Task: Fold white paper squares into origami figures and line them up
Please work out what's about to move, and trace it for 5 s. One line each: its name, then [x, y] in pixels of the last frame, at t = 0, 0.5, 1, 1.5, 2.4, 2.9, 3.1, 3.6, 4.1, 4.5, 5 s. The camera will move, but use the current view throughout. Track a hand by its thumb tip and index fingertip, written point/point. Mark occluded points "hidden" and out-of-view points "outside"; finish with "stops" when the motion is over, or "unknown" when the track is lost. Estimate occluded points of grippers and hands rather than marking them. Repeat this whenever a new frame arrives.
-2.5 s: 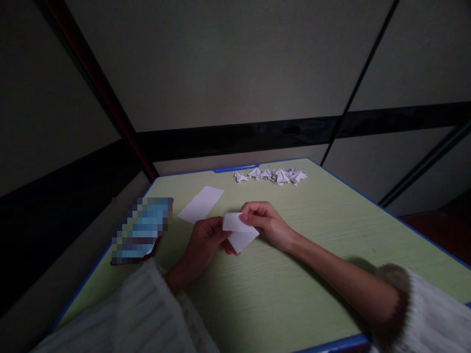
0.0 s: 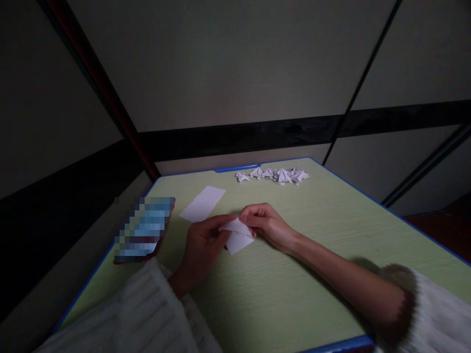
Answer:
partly folded white origami paper: [237, 235] [235, 229] [236, 230] [234, 224] [233, 231] [236, 229] [236, 231] [234, 229] [233, 231] [239, 241] [240, 238]
left hand: [231, 231]/[237, 218] [232, 224]/[235, 225] [234, 220]/[236, 229] [233, 218]/[234, 224] [235, 222]/[237, 231] [238, 224]/[241, 230] [240, 225]/[241, 231] [238, 224]/[237, 232] [238, 224]/[235, 234] [246, 234]/[240, 244] [238, 224]/[236, 241]
right hand: [239, 220]/[242, 227] [235, 217]/[242, 229] [236, 219]/[241, 229] [234, 229]/[240, 225] [238, 226]/[237, 227] [236, 220]/[239, 221] [236, 221]/[240, 221] [235, 215]/[241, 219] [237, 217]/[243, 227] [235, 224]/[249, 235] [236, 221]/[246, 232]

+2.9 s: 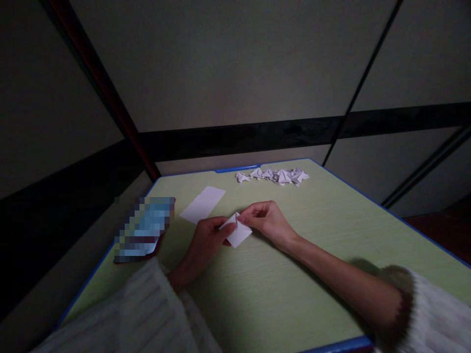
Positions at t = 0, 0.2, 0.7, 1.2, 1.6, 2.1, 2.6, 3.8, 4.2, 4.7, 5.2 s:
partly folded white origami paper: [235, 229] [236, 231] [233, 229] [232, 231] [238, 241] [240, 238] [235, 227] [251, 229] [242, 225] [236, 225] [234, 228]
left hand: [238, 224]/[240, 230] [239, 225]/[241, 231] [238, 224]/[237, 232] [238, 224]/[235, 234] [245, 234]/[240, 244] [238, 224]/[236, 241] [231, 219]/[229, 238] [240, 236]/[245, 227] [237, 224]/[237, 228] [231, 218]/[227, 222] [230, 218]/[225, 222]
right hand: [235, 220]/[238, 221] [236, 221]/[239, 221] [235, 215]/[241, 219] [236, 217]/[242, 227] [235, 224]/[248, 235] [236, 221]/[246, 232] [233, 228]/[242, 231] [243, 218]/[246, 223] [240, 215]/[243, 220] [234, 218]/[239, 222] [228, 229]/[236, 231]

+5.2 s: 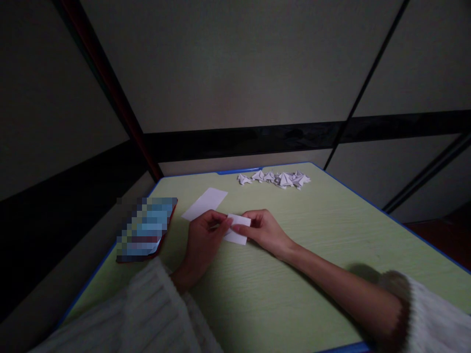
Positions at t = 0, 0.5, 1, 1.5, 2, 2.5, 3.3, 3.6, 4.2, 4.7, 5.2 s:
partly folded white origami paper: [237, 229] [238, 231] [238, 229] [237, 229] [232, 221] [229, 219] [231, 224] [233, 226] [237, 227] [232, 223] [233, 225]
left hand: [233, 220]/[228, 224] [234, 222]/[222, 211] [235, 221]/[226, 234] [245, 231]/[244, 234] [231, 215]/[233, 224] [234, 217]/[233, 222] [237, 221]/[236, 226] [238, 222]/[237, 228] [240, 224]/[240, 231] [236, 221]/[235, 228] [237, 222]/[235, 230]
right hand: [231, 231]/[239, 233] [232, 231]/[242, 234] [233, 235]/[240, 231] [240, 219]/[248, 216] [236, 237]/[240, 208] [240, 229]/[237, 205] [242, 229]/[239, 225] [241, 228]/[240, 229] [241, 224]/[240, 227] [244, 221]/[242, 217] [242, 227]/[241, 225]

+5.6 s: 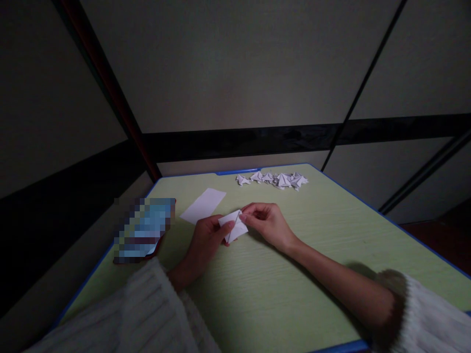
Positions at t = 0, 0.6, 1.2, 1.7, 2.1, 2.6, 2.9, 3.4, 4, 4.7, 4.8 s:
partly folded white origami paper: [233, 227] [232, 228] [228, 226] [229, 229] [232, 233] [233, 234] [230, 232] [235, 243] [233, 233] stops
left hand: [236, 222]/[234, 233] [238, 225]/[234, 233] [234, 223]/[230, 230] [237, 223]/[233, 231] [240, 227]/[235, 233] [241, 229]/[237, 234] [239, 227]/[239, 231] [245, 240]/[239, 243] [240, 228]/[236, 234] [241, 230]/[235, 239] [242, 231]/[236, 240]
right hand: [241, 217]/[241, 220] [238, 218]/[241, 222] [234, 220]/[240, 230] [236, 222]/[242, 232] [237, 221]/[246, 234] [237, 220]/[246, 237] [241, 218]/[244, 234] [247, 246]/[251, 249] [239, 226]/[248, 238] [236, 223]/[251, 235] [236, 222]/[249, 235]

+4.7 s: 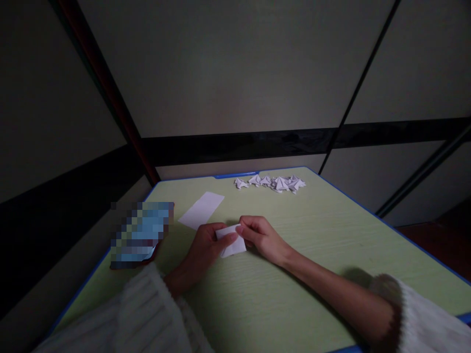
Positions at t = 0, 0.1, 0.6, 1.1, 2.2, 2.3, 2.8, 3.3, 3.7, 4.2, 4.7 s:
partly folded white origami paper: [231, 240] [231, 241] [233, 230] [243, 236] [242, 238] [240, 235] [237, 238] stops
left hand: [238, 235]/[232, 243] [239, 236]/[233, 244] [239, 232]/[234, 238] [233, 232]/[236, 223] [238, 234]/[235, 237] [236, 231]/[234, 234] [232, 227]/[230, 232] [234, 229]/[228, 232] [233, 230]/[229, 228] [237, 233]/[233, 241] [232, 229]/[225, 242]
right hand: [233, 227]/[248, 240] [233, 227]/[245, 240] [235, 222]/[245, 230] [238, 220]/[246, 233] [235, 226]/[242, 236] [235, 228]/[239, 235] [235, 231]/[240, 239] [231, 237]/[241, 243] [233, 240]/[244, 243] [232, 239]/[241, 245] [231, 237]/[239, 242]

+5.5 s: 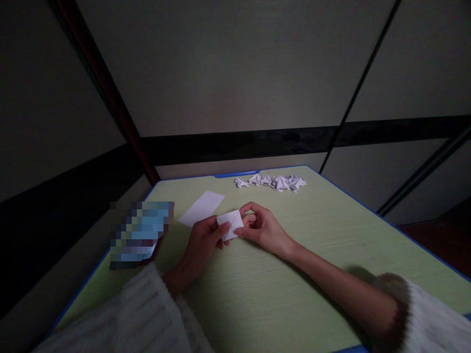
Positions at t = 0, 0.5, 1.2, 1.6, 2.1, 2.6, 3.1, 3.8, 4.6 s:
partly folded white origami paper: [230, 225] [235, 224] [233, 222] [234, 219] [223, 217] [225, 223] [227, 228] stops
left hand: [233, 222]/[227, 235] [218, 209]/[232, 217] [232, 224]/[235, 226] [225, 218]/[229, 213] [230, 223]/[230, 220] [236, 227]/[235, 225] [232, 225]/[235, 228] [236, 230]/[231, 238] [233, 226]/[228, 241]
right hand: [233, 235]/[240, 217] [242, 220]/[244, 219] [243, 221]/[240, 216] [246, 219]/[247, 228] [252, 209]/[253, 204] [239, 229]/[236, 226] [239, 228]/[234, 225] [234, 226]/[236, 226] [237, 223]/[241, 225]

